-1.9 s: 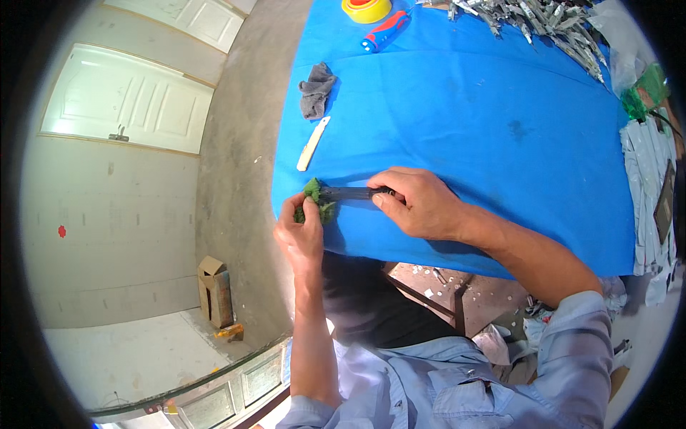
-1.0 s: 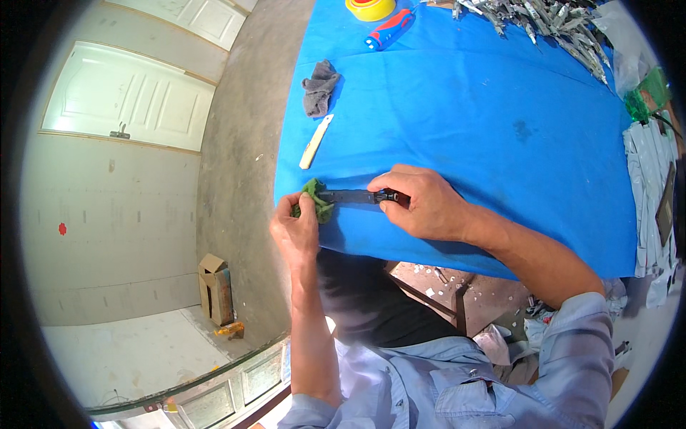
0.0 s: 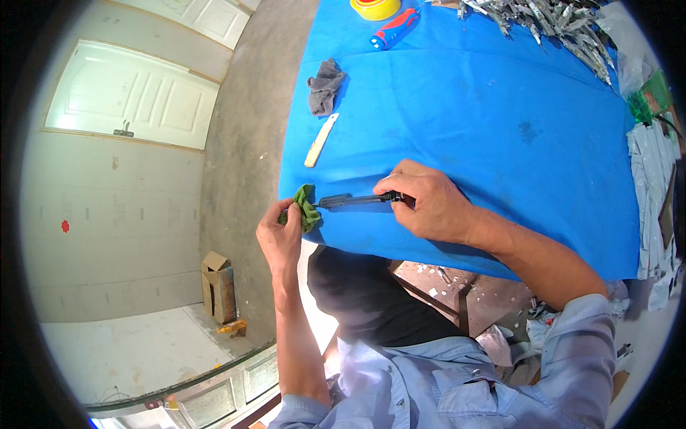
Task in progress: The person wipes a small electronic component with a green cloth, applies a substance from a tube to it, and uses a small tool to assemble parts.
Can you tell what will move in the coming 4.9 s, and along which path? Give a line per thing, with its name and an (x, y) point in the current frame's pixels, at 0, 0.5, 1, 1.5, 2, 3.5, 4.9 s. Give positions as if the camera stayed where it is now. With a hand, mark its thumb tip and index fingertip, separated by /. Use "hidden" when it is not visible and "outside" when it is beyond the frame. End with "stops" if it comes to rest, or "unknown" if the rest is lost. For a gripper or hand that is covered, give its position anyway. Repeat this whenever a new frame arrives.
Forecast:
long black plastic component: (362, 199) (361, 201) (371, 202) (360, 201) (370, 201) (353, 194) (359, 168)
green cloth: (305, 209) (328, 206) (355, 196) (333, 205) (358, 204) (369, 202) (377, 228)
left hand: (293, 203)/(291, 200) (324, 207)/(321, 203) (349, 206)/(347, 201) (329, 212)/(328, 207) (347, 205)/(346, 199) (355, 209)/(354, 201) (327, 200)/(311, 176)
right hand: (399, 200)/(381, 192) (399, 204)/(378, 194) (401, 204)/(382, 196) (398, 204)/(382, 185) (395, 206)/(382, 184) (387, 204)/(382, 186) (410, 141)/(400, 157)

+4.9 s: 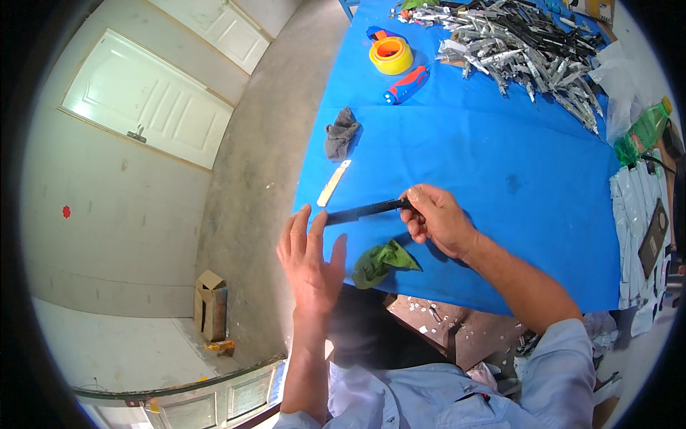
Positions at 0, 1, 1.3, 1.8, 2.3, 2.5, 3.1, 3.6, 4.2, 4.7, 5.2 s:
long black plastic component: (364, 211) (315, 246) (313, 247) (314, 237) (332, 285) (342, 307) (345, 305) (351, 312) (370, 322) (355, 318) (369, 320)
grey cloth: (341, 134) (341, 134) (341, 134) (351, 125) (309, 279) (315, 285) (356, 276) (372, 306) (367, 299) (375, 299) (377, 310)
left hand: (335, 237)/(324, 215) (315, 281)/(335, 279) (312, 282)/(333, 281) (314, 271)/(335, 266) (331, 297)/(345, 295) (337, 317)/(353, 304) (335, 337)/(362, 322) (340, 339)/(365, 332) (363, 355)/(379, 350) (338, 349)/(368, 350) (348, 343)/(380, 354)
right hand: (410, 190)/(401, 203) (406, 228)/(399, 222) (365, 178)/(359, 157) (356, 134)/(356, 121) (332, 300)/(321, 283) (340, 299)/(327, 283) (370, 285)/(369, 263) (389, 316)/(388, 293) (375, 307)/(379, 291) (390, 301)/(387, 283) (381, 323)/(381, 304)

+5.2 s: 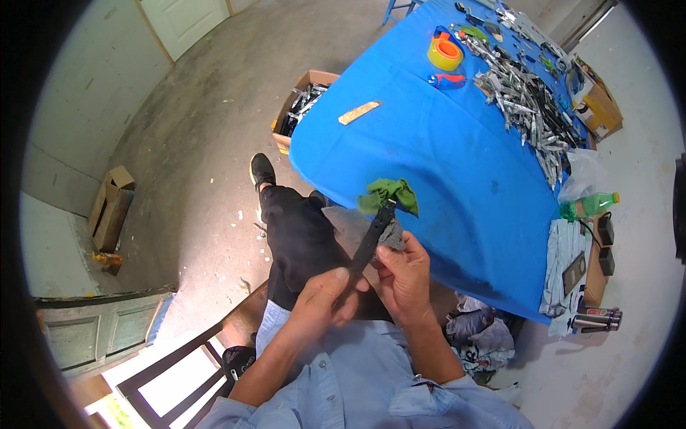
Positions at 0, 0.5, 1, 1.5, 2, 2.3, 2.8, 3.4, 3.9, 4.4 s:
long black plastic component: (368, 247) (346, 239) (320, 221) (321, 216) (330, 220) (343, 217) (347, 222) (290, 225) (285, 239) (287, 229)
grey cloth: (388, 235) (398, 222) (350, 247) (341, 262) (340, 259) (345, 258) (356, 255) (328, 284) (353, 268) (329, 268)
left hand: (338, 268)/(363, 288) (320, 260)/(349, 277) (315, 256)/(337, 252) (314, 246)/(327, 239) (328, 256)/(330, 245) (324, 256)/(337, 243) (320, 247)/(327, 242) (303, 214)/(322, 236) (276, 202)/(297, 220) (304, 216)/(318, 233)
right hand: (380, 252)/(384, 234) (408, 232)/(405, 218) (344, 274)/(348, 253) (343, 286)/(345, 268) (340, 277)/(341, 255) (338, 269)/(346, 251) (356, 265)/(353, 244) (336, 286)/(325, 277) (356, 279)/(350, 260) (324, 282)/(318, 277)

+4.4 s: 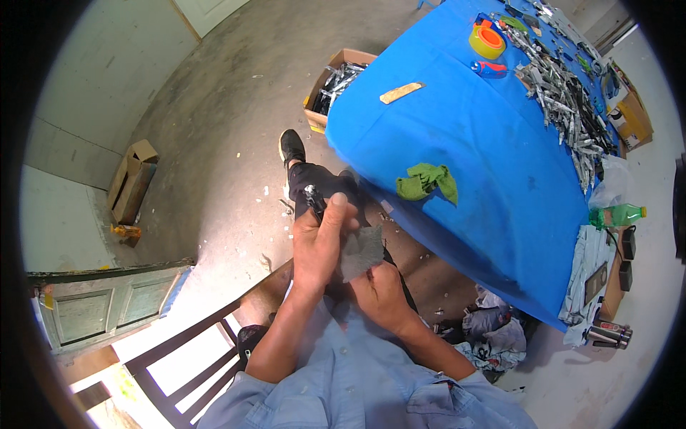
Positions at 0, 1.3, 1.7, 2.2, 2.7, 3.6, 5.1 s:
long black plastic component: (319, 209) (319, 215) (319, 214) (311, 211) (316, 217) (366, 218) (365, 222)
grey cloth: (361, 253) (356, 268) (354, 272) (353, 269) (352, 277) (379, 258) (375, 254)
left hand: (340, 196)/(352, 215) (338, 203)/(348, 222) (337, 201)/(348, 220) (326, 199)/(340, 216) (332, 208)/(350, 220) (349, 276)/(343, 258) (347, 299)/(354, 291)
right hand: (354, 267)/(347, 262) (350, 280)/(340, 275) (353, 280)/(340, 272) (355, 278)/(342, 265) (354, 281)/(342, 268) (364, 273)/(358, 247) (374, 265)/(356, 244)

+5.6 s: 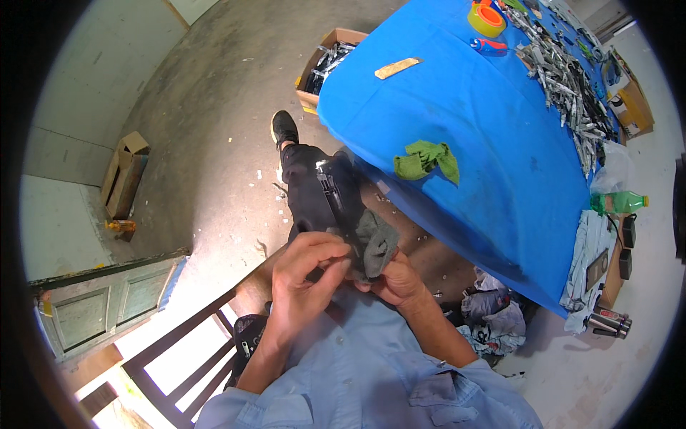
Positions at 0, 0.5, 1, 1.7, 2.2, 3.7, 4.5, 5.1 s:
long black plastic component: (336, 206) (326, 213) (320, 225) (285, 213) (339, 201) (358, 223) (342, 223) (334, 226)
grey cloth: (372, 243) (365, 250) (363, 254) (392, 243) (500, 168) stops
left hand: (341, 265)/(345, 251) (340, 259)/(328, 237) (343, 274)/(341, 251) (313, 243)/(306, 223) (353, 247)/(348, 230) (356, 268)/(352, 243) (340, 265)/(338, 240) (336, 263)/(334, 244)
right hand: (369, 258)/(355, 237) (362, 264)/(347, 248) (360, 273)/(345, 253) (397, 250)/(388, 240) (532, 191)/(545, 167) (360, 258)/(343, 249) (347, 272)/(339, 248) (348, 270)/(342, 246)

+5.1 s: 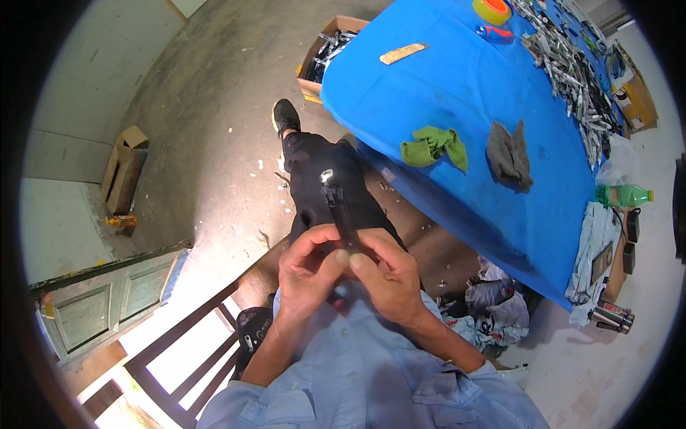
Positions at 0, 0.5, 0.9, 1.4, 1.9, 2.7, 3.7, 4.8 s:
long black plastic component: (340, 214) (337, 206) (349, 208) stops

